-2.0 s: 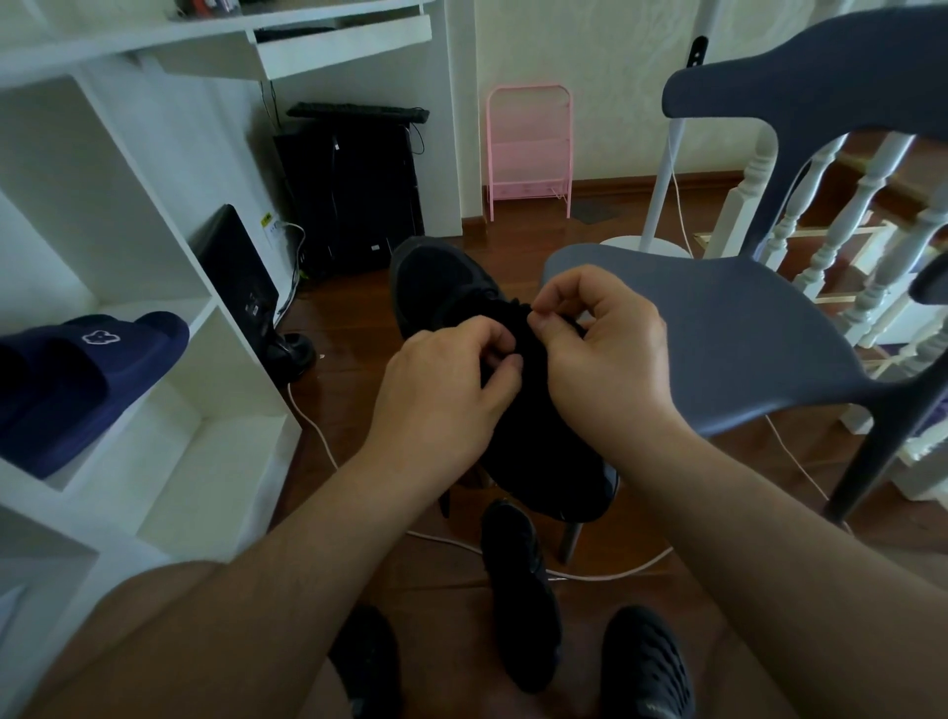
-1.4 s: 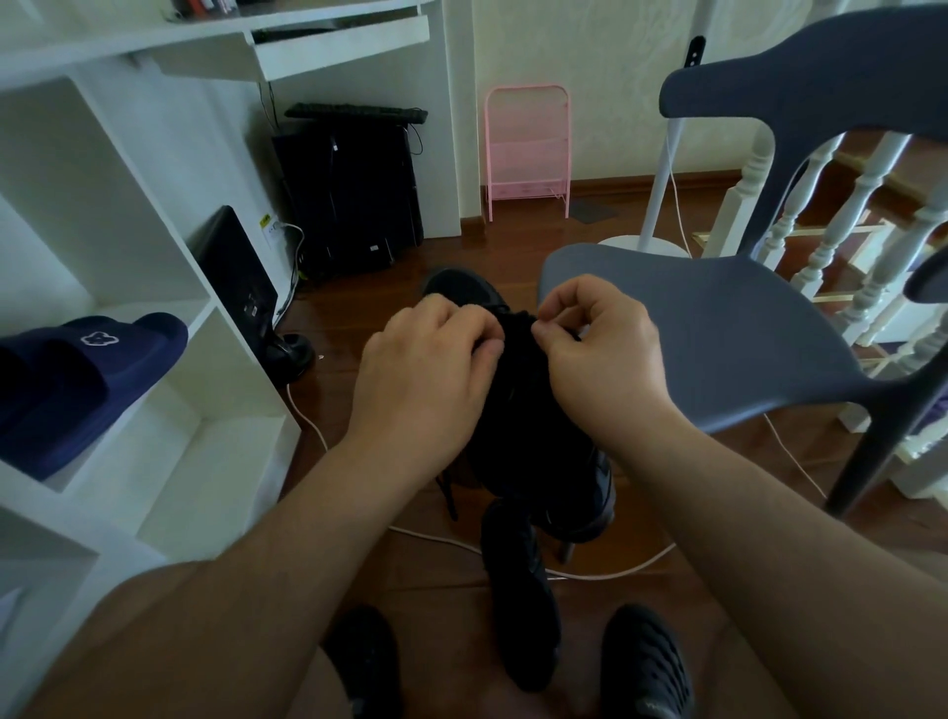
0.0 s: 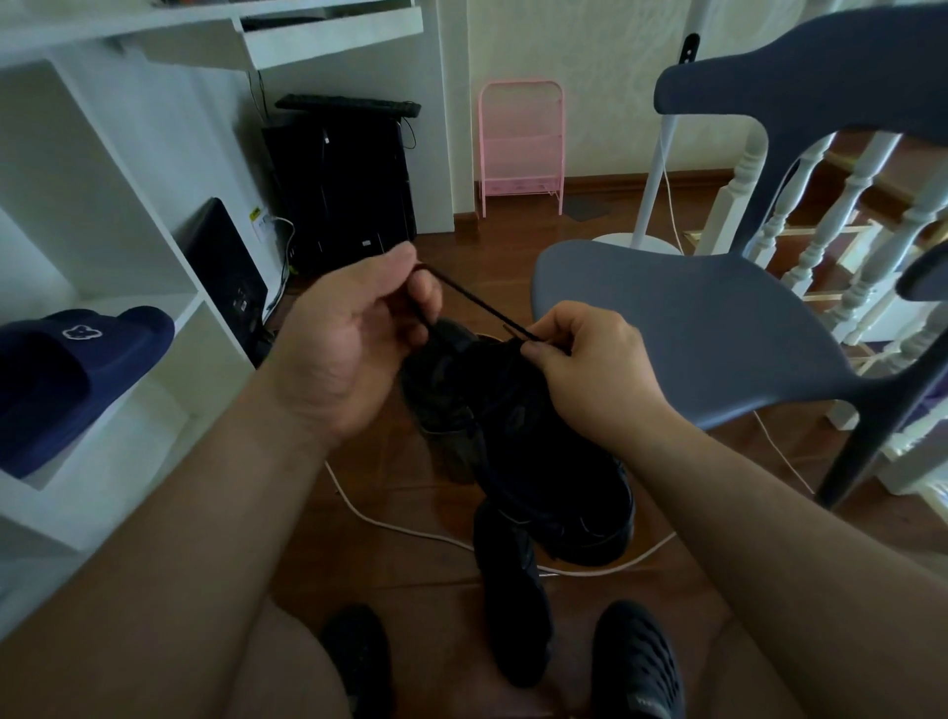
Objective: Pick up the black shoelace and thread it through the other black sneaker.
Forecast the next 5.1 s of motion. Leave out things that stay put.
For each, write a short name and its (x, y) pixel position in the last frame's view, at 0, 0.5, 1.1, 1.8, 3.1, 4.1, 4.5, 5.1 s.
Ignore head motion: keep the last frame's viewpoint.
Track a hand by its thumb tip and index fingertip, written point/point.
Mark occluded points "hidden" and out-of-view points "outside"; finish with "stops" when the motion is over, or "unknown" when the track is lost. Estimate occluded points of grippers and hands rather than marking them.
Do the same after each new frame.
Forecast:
black sneaker: (526, 437) (529, 389) (505, 429) (506, 434) (477, 439) (480, 434) (499, 436) (520, 371)
black shoelace: (477, 308) (491, 328) (482, 354) (486, 362) (464, 349) (473, 350) (483, 352) (483, 310)
left hand: (411, 260)/(422, 300) (463, 368)/(457, 347) (473, 314)/(476, 362) (493, 376)/(503, 351) (455, 343)/(464, 327) (473, 368)/(471, 336) (497, 361)/(477, 321) (459, 323)/(439, 373)
right hand: (528, 341)/(529, 349) (570, 306)/(568, 309) (512, 349)/(495, 348) (501, 344)/(512, 325) (521, 360)/(485, 369) (497, 363)/(488, 346) (500, 365)/(482, 336) (578, 310)/(565, 297)

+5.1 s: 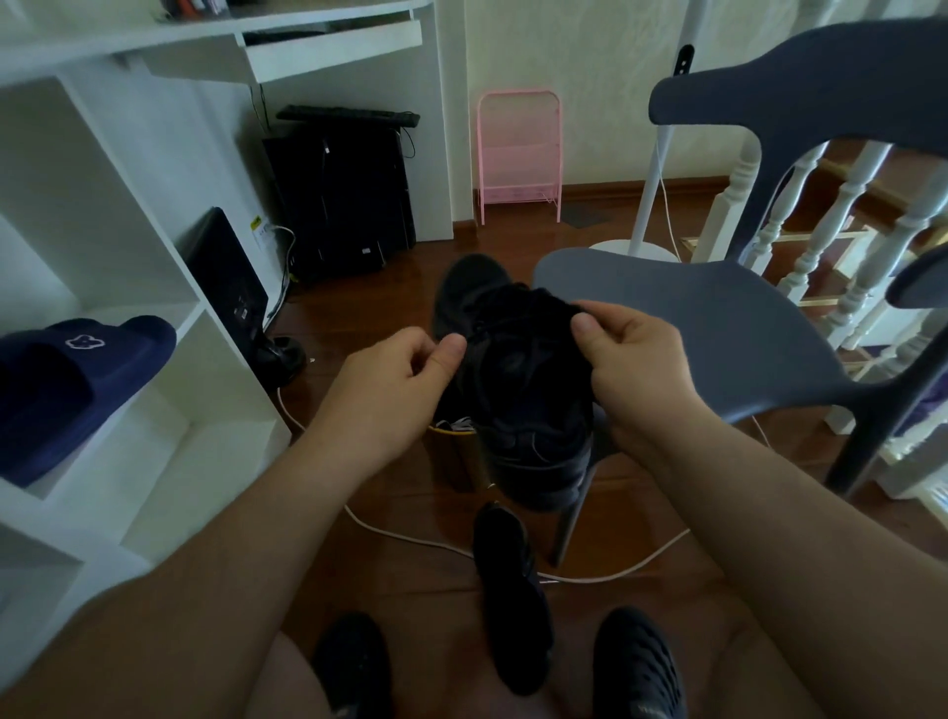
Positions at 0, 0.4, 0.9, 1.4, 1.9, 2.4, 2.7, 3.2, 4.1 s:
black sneaker: (518, 378) (519, 371) (512, 374) (483, 345) (482, 336) (440, 332) (428, 357) (470, 353) (483, 396)
black shoelace: (481, 319) (474, 318) (489, 309) (535, 306) (512, 295) (520, 312) (518, 329) (511, 327) (535, 344)
left hand: (458, 332)/(438, 381) (453, 359)/(459, 371) (507, 386)/(437, 358) (426, 330)/(410, 341) (422, 321)/(409, 335) (375, 308)/(362, 324) (372, 324)/(358, 334) (411, 329)/(398, 333) (430, 342)/(440, 342)
right hand: (575, 318)/(563, 305) (581, 312)/(571, 297) (573, 316)/(564, 304) (666, 248)/(665, 250) (541, 312)/(554, 356) (665, 280)/(679, 328) (673, 276)/(683, 320) (535, 355)/(546, 388) (548, 329)/(532, 312)

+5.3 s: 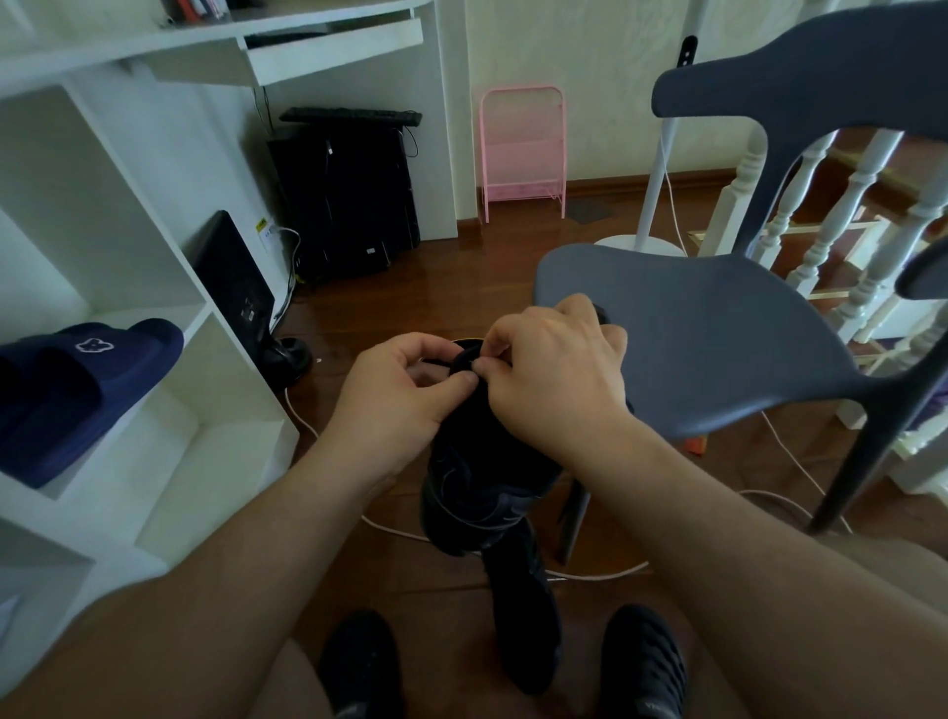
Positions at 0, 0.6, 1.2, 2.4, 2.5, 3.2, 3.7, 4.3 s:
black sneaker: (486, 437) (492, 431) (456, 366) (485, 297) (482, 303) (443, 360) (421, 477) (402, 527)
black shoelace: (474, 359) (462, 357) (478, 300) (477, 275) (474, 280) (448, 313) (419, 441) (400, 515)
left hand: (473, 376)/(465, 358) (472, 380)/(464, 338) (405, 342)/(388, 321) (376, 293)/(436, 364) (415, 328)/(442, 358) (384, 351)/(403, 335) (378, 480)/(392, 463) (356, 535)/(364, 549)
right hand: (475, 347)/(483, 355) (461, 350)/(467, 332) (489, 353)/(528, 377) (555, 314)/(565, 334) (554, 321)/(559, 340) (490, 352)/(487, 327) (450, 464)/(459, 450) (426, 547)/(434, 538)

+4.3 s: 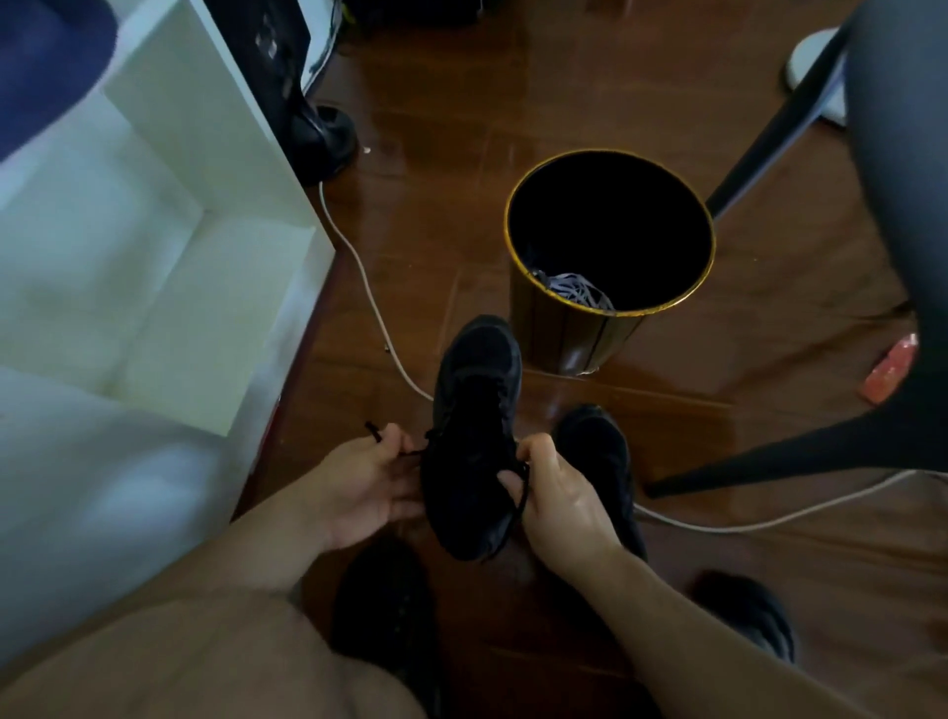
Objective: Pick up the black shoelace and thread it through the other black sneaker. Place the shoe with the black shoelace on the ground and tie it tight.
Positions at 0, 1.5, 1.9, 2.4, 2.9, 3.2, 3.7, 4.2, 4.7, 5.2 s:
black sneaker: (471, 436) (471, 472) (474, 471) (463, 480) (467, 481) (462, 483) (469, 482) stops
black shoelace: (471, 418) (473, 441) (476, 441) (468, 448) (470, 453) (463, 465) (470, 464) stops
left hand: (403, 428)/(414, 455) (461, 447)/(462, 431) (457, 448)/(457, 443) (440, 452)/(446, 448) (448, 450)/(432, 454) (442, 471)/(452, 463) (444, 456)/(441, 475) (453, 472)/(455, 467) (438, 466)/(454, 456) (457, 479)/(457, 470)
right hand: (501, 472)/(517, 467) (494, 448)/(492, 444) (505, 445)/(494, 443) (486, 459)/(488, 439) (491, 446)/(503, 451) (477, 469)/(472, 463) (490, 472)/(496, 477) (500, 473)/(501, 477) (497, 461)/(494, 461) (501, 472)/(490, 458)

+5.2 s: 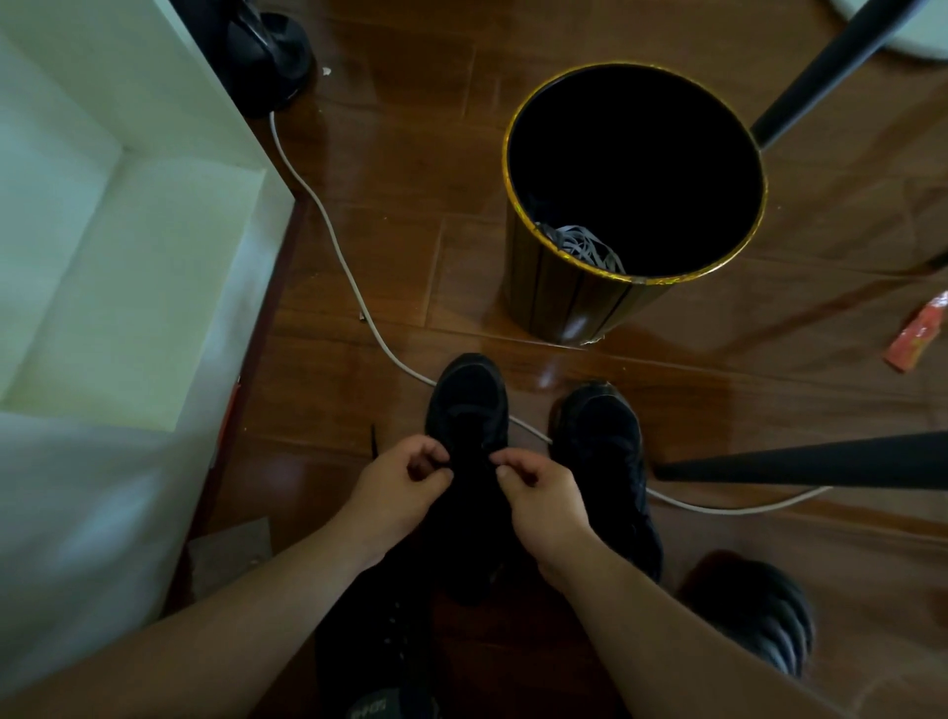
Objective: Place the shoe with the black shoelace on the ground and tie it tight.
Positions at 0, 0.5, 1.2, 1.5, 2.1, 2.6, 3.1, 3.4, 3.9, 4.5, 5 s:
left hand: (449, 470)/(449, 461) (450, 461)/(468, 455) (431, 452)/(444, 457) (431, 465)/(441, 458) (437, 461)/(439, 463) (424, 432)/(429, 439) (429, 461)/(451, 456) (436, 464)/(450, 467) (422, 448)/(436, 456) (389, 442)/(398, 443) (438, 456)/(434, 453)
right hand: (500, 463)/(488, 449) (486, 467)/(475, 463) (503, 446)/(491, 450) (499, 442)/(493, 452) (487, 451)/(493, 459) (502, 442)/(505, 460) (501, 458)/(489, 460) (497, 463)/(489, 462) (510, 460)/(503, 465) (511, 459)/(510, 464) (503, 452)/(503, 461)

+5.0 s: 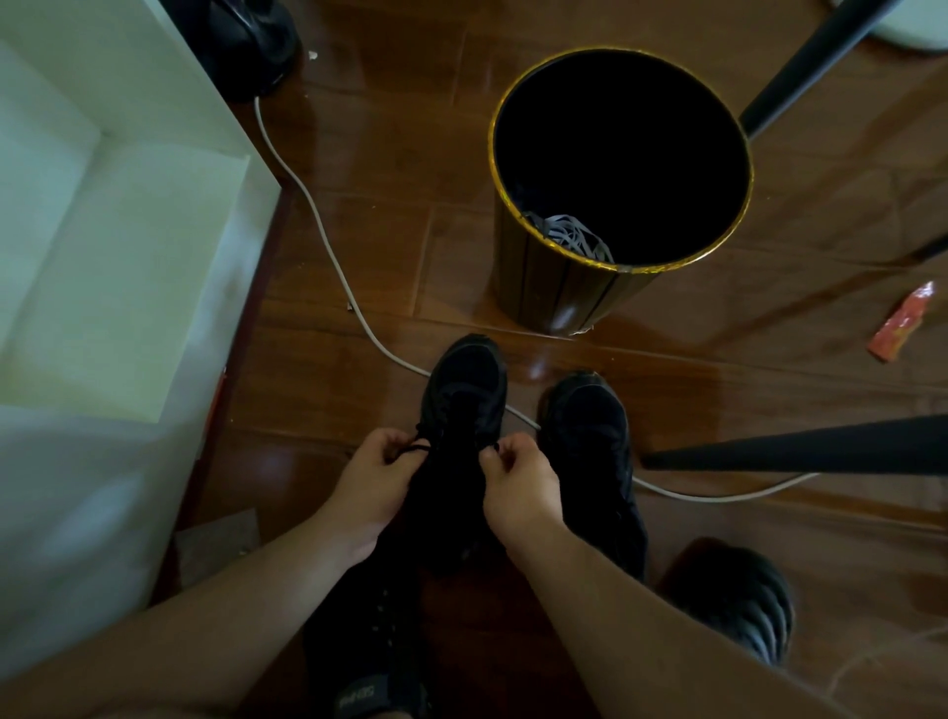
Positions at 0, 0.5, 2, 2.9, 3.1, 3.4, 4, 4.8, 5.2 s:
black sneaker: (458, 449) (459, 452) (458, 458) (454, 470) stops
black shoelace: (455, 443) (457, 448) (456, 457) (449, 465) (449, 456) (449, 454) (451, 449) (452, 433) (451, 432)
left hand: (427, 446)/(423, 443) (433, 454)/(436, 450) (355, 443)/(345, 394) (380, 312)/(388, 282) (378, 357)/(371, 345) (407, 435)/(401, 433) (393, 432)/(408, 430) (446, 434)/(474, 441) (428, 405)/(439, 427)
right hand: (491, 441)/(491, 450) (490, 444)/(497, 464) (566, 454)/(562, 441) (558, 379)/(550, 346) (541, 407)/(538, 390) (490, 472)/(486, 491) (519, 430)/(494, 443) (468, 436)/(456, 436) (458, 431)/(457, 422)

